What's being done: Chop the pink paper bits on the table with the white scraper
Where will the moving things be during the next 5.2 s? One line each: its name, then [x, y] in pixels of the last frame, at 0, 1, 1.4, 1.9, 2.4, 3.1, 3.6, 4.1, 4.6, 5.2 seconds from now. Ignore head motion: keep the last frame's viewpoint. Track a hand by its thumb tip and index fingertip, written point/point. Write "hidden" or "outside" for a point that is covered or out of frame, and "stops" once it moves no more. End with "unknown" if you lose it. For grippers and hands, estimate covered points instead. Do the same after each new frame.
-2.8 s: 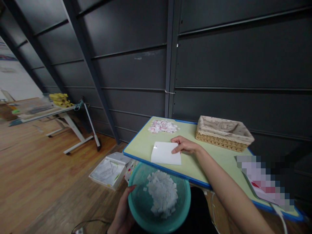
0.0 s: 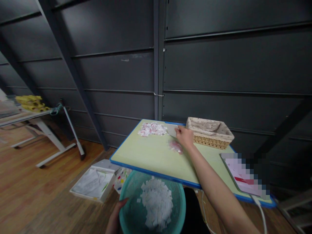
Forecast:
white plastic scraper: [172, 131] [165, 138] [164, 130] [160, 130] [161, 134] [163, 134] [163, 138] [161, 148] [168, 133] [166, 135]
right hand: [177, 129]/[177, 128] [170, 133]/[170, 136] [169, 131]/[169, 129] [165, 130]/[164, 129] [167, 133]/[167, 132] [169, 132]/[169, 133] [168, 134]/[168, 136] [163, 140]/[166, 143] [173, 129]/[174, 133] [172, 130]/[172, 132]

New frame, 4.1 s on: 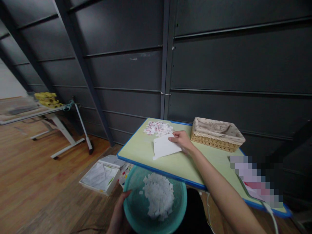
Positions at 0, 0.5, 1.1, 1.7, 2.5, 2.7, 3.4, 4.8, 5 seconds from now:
white plastic scraper: [166, 146] [174, 133] [172, 134] [172, 136] [174, 135] [172, 137] [172, 138] [168, 139] [167, 140]
right hand: [169, 139]/[172, 142] [179, 128]/[180, 132] [178, 129]/[178, 131] [177, 131]/[178, 134] [180, 129]/[179, 132] [177, 131]/[177, 134] [176, 132]/[176, 134] [173, 133]/[172, 135] [171, 134]/[171, 136]

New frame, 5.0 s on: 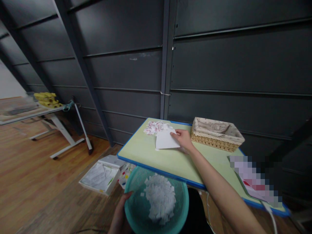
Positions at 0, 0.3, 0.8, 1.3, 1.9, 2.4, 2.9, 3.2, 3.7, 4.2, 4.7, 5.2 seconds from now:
white plastic scraper: [167, 140] [168, 140] [175, 140] [173, 145] [164, 149] [165, 130] [162, 131] [164, 133] [165, 135] [166, 134] [169, 134] [169, 135]
right hand: [171, 134]/[171, 136] [173, 133]/[172, 135] [178, 133]/[179, 136] [176, 137]/[179, 140] [167, 141]/[167, 142] [171, 129]/[170, 128] [168, 129]/[166, 128] [170, 130]/[168, 129] [172, 129]/[170, 128] [172, 130]/[170, 128] [173, 130]/[172, 132] [174, 129]/[172, 132]

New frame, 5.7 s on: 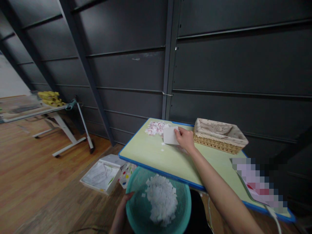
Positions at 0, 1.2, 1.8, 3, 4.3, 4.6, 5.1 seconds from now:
white plastic scraper: [171, 135] [169, 138] [174, 139] [172, 147] [177, 140] [172, 147] [177, 132]
right hand: [176, 130]/[175, 132] [174, 131]/[175, 137] [179, 132]/[179, 137] [176, 138]/[174, 141] [183, 133]/[181, 134] [175, 139]/[174, 142] [185, 128]/[184, 128]

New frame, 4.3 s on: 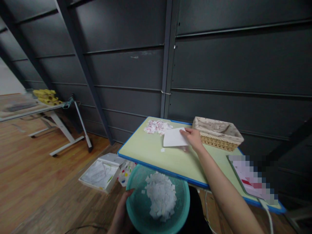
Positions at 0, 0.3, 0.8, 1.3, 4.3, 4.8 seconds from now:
white plastic scraper: [175, 138] [171, 145] [175, 130] [170, 131] [165, 130] [163, 130]
left hand: [137, 190]/[141, 187] [136, 189]/[141, 186] [137, 190]/[141, 187] [137, 190]/[141, 186] [137, 193]/[142, 194] unknown
right hand: [181, 131]/[179, 132] [174, 137]/[173, 140] [183, 126]/[182, 126] [176, 132]/[175, 129] [171, 127]/[169, 124] [169, 128]/[167, 125]

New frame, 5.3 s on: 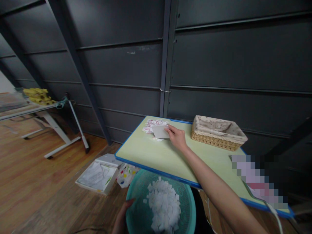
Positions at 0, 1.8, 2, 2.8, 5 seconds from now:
teal plastic basin with white scraps: [161, 205] [159, 203] [160, 204] [157, 203] [154, 201]
left hand: [136, 198]/[143, 196] [137, 198]/[141, 193] [136, 197]/[142, 196] [136, 198]/[140, 194] [131, 195]/[136, 192]

